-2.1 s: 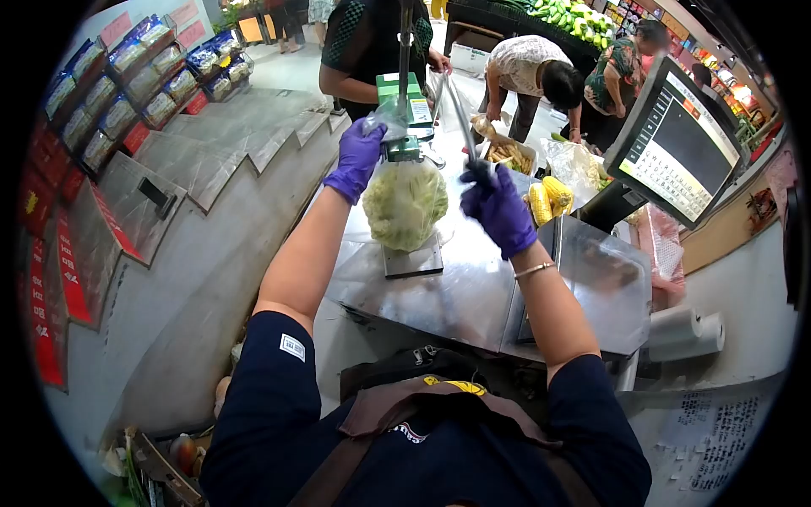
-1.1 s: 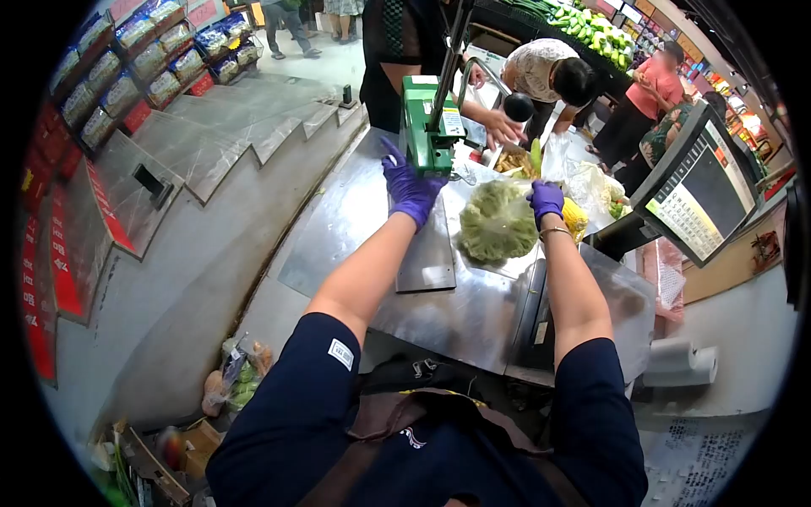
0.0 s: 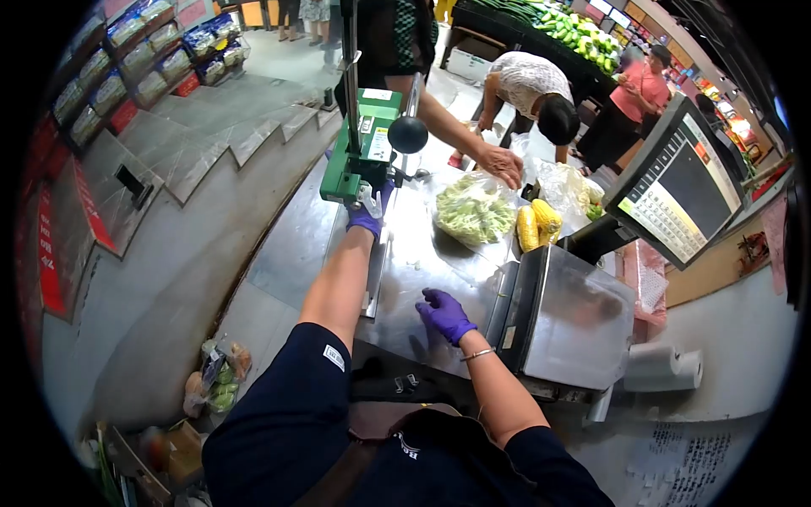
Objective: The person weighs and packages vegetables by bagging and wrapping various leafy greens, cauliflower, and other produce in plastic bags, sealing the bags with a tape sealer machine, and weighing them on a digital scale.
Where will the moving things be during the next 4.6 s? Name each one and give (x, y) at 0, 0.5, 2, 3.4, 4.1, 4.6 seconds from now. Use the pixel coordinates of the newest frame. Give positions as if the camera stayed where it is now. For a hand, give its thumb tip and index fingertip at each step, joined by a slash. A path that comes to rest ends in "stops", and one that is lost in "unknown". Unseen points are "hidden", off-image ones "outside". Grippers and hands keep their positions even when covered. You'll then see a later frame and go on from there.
green bag sealer machine: (364, 152) (349, 173) (350, 176) (350, 165) stops
bunch of long-leaf greens: hidden hidden (428, 44) (467, 168) (514, 378) (562, 345)
left hand: (379, 188)/(369, 180) (375, 216)/(362, 204) (384, 308)/(346, 306) (304, 386)/(297, 382) (394, 331)/(402, 285) (517, 345)/(515, 325)
right hand: (417, 305)/(425, 292) (391, 165)/(369, 165) (621, 376)/(608, 378) (487, 79)/(479, 100) (582, 368)/(573, 345) (610, 333)/(610, 334)

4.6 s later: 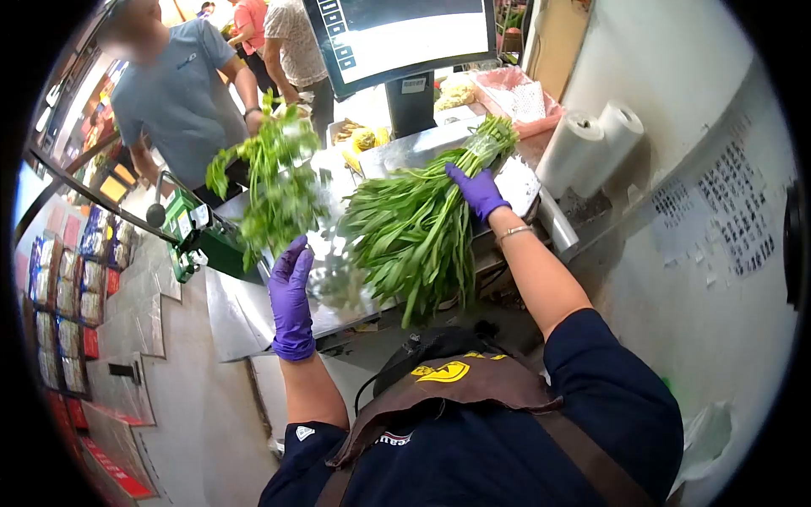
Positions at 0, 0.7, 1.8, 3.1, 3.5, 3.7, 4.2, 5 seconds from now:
bunch of long-leaf greens: (428, 215) (431, 209) (431, 209) (431, 209) (431, 209) (431, 209) (424, 194) (369, 172)
large clear plastic bag: hidden hidden hidden (699, 231) (572, 178) (500, 180) (461, 201) (429, 148)
left hand: (304, 253)/(304, 240) (332, 294)/(319, 284) (579, 116)/(573, 110) (672, 224)/(663, 223) (511, 179)/(511, 200) (450, 197)/(453, 216) (484, 180)/(427, 126) (389, 187)/(384, 141)
right hand: (447, 168)/(472, 167) (425, 20)/(438, 12) (654, 162)/(656, 154) (726, 227)/(716, 206) (561, 87)/(557, 74) (507, 78)/(496, 58) (494, 165)/(451, 142) (454, 142)/(445, 121)

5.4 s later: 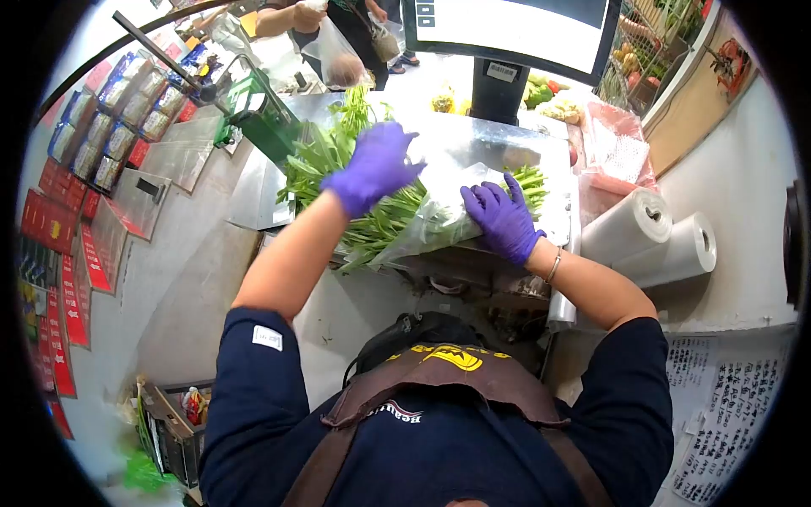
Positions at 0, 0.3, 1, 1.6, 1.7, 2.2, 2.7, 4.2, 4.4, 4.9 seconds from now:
bunch of long-leaf greens: (418, 215) (427, 230) (425, 230) (404, 161) (411, 170) (424, 187) (410, 184) (379, 203) (301, 223) (276, 164)
large clear plastic bag: (450, 213) (458, 228) (465, 202) (465, 188) (473, 178) (492, 199) (489, 200) (457, 199) (328, 202) (301, 117)
left hand: (419, 163)/(415, 138) (441, 190)/(442, 190) (448, 179)/(445, 176) (475, 171)/(456, 168) (471, 190)/(459, 161) (453, 227)/(465, 188) (449, 229)/(449, 211) (404, 213)/(416, 183) (307, 243)/(293, 211) (294, 142)/(287, 138)
right hand: (481, 210)/(467, 189) (488, 235)/(479, 207) (490, 209)/(471, 183) (481, 189)/(481, 170) (481, 190)/(482, 173) (561, 272)/(567, 265) (560, 274)/(563, 272) (544, 193)/(548, 165) (600, 222)/(604, 203) (555, 278)/(568, 262)

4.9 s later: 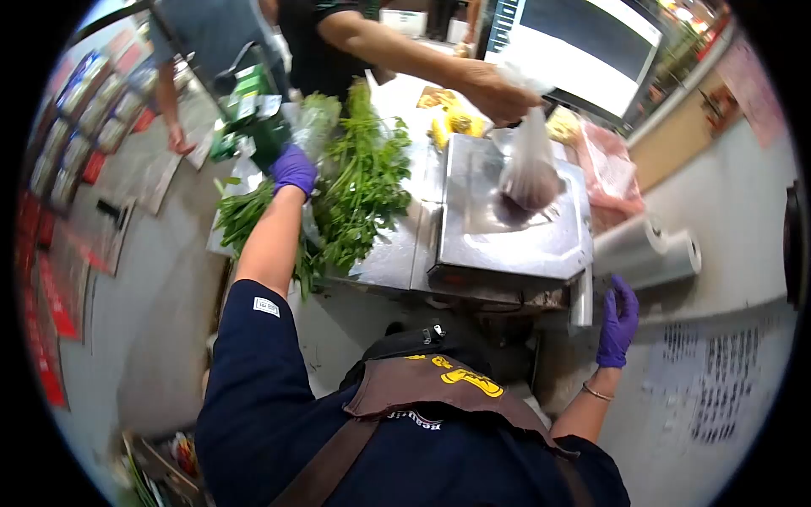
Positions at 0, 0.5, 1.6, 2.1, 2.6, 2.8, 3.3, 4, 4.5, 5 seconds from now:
bunch of long-leaf greens: (281, 184) (287, 193) (277, 206) stops
large clear plastic bag: (313, 129) (308, 138) (304, 154) stops
bagged round red-brown vegetable: (530, 181) (530, 181) (530, 181) (530, 181) (530, 181) (530, 181) (530, 181) (534, 186) (404, 211) (277, 196)
white price label: hidden hidden hidden hidden hidden (594, 291) (600, 235) (497, 220) (411, 210) (272, 189)
left hand: (307, 158)/(296, 153) (313, 164)/(293, 148) (324, 281)/(314, 266) (360, 258)/(354, 242) (428, 213)/(402, 179) (442, 199)/(420, 170) (446, 206)/(417, 176) (561, 142)/(554, 120) (446, 150)/(457, 129) (224, 109)/(230, 107)
right hand: (609, 295)/(618, 281) (593, 315)/(603, 302) (626, 47)/(652, 47) (606, 25)/(655, 23) (612, 281)/(609, 283) (594, 290)/(595, 285) (612, 243)/(612, 235) (550, 189)/(549, 158) (390, 157)/(391, 143) (262, 158)/(269, 155)

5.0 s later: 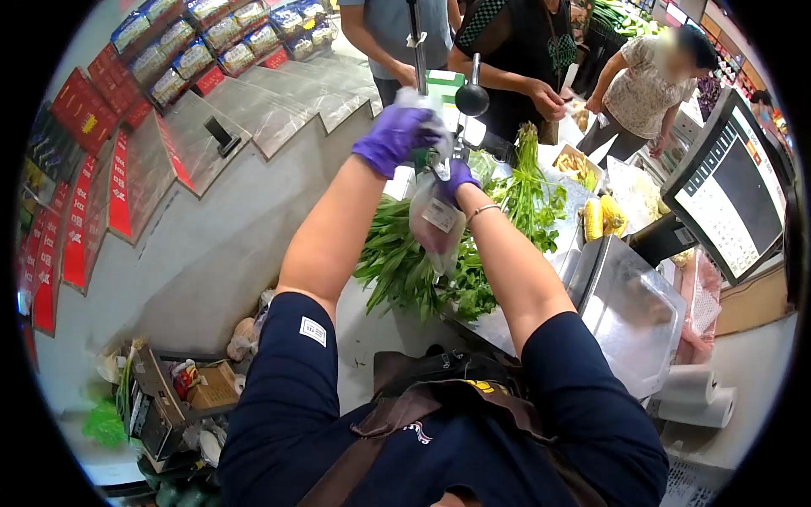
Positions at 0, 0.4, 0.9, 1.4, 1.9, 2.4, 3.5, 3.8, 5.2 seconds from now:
green bag sealer machine: (438, 108) (438, 108) (435, 121) (421, 119) stops
bunch of celery: (526, 203) (526, 203) (526, 203) (516, 230) (520, 219) (525, 247) (576, 344) (583, 344) (609, 369)
bagged round red-brown vegetable: (437, 222) (433, 220) (431, 218) (447, 217) (507, 219) (523, 196) hidden hidden hidden
white price label: (440, 215) (431, 214) (431, 216) (458, 219) (541, 206) hidden hidden hidden hidden
left hand: (433, 114)/(438, 114) (399, 123)/(396, 122) (395, 126)/(387, 126) (473, 134)/(476, 132) (478, 151)/(488, 148) (516, 109)/(515, 102) (607, 258)/(584, 236) (633, 327)/(625, 322) (595, 392)/(581, 350)
right hand: (431, 173)/(437, 172) (482, 132)/(481, 138) (423, 273)/(426, 286) (494, 180)/(497, 185) (510, 191)/(553, 178) (540, 209)/(551, 214) (582, 342)/(601, 333) (553, 353)/(586, 333) (662, 336)/(665, 296)

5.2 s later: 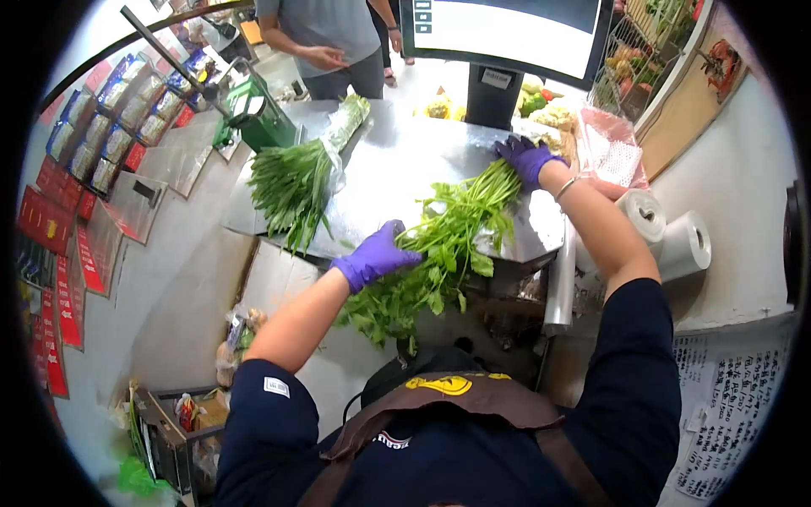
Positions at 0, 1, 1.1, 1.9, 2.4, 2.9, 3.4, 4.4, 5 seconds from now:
bunch of celery: (444, 234) (477, 219) stops
white roll of plastic bags: (640, 218) (640, 218) (640, 218) (618, 228) (613, 226) (620, 227) (625, 221) (624, 232) (624, 232)
small clear plastic bag: hidden hidden hidden hidden hidden hidden (639, 315) (613, 369) (606, 391)
left hand: (421, 259)/(398, 226) (246, 311)/(241, 302) (245, 312)/(241, 305) (645, 197)/(630, 184) (643, 201)/(621, 198) (625, 214)/(620, 229) (667, 274)/(673, 247) (635, 149)/(627, 104) outside
right hand: (525, 185)/(498, 142) outside outside (661, 244)/(666, 234) (665, 231)/(662, 225) (660, 235)/(647, 244) (673, 311)/(676, 308) (628, 419)/(624, 417) (637, 421)/(634, 420)

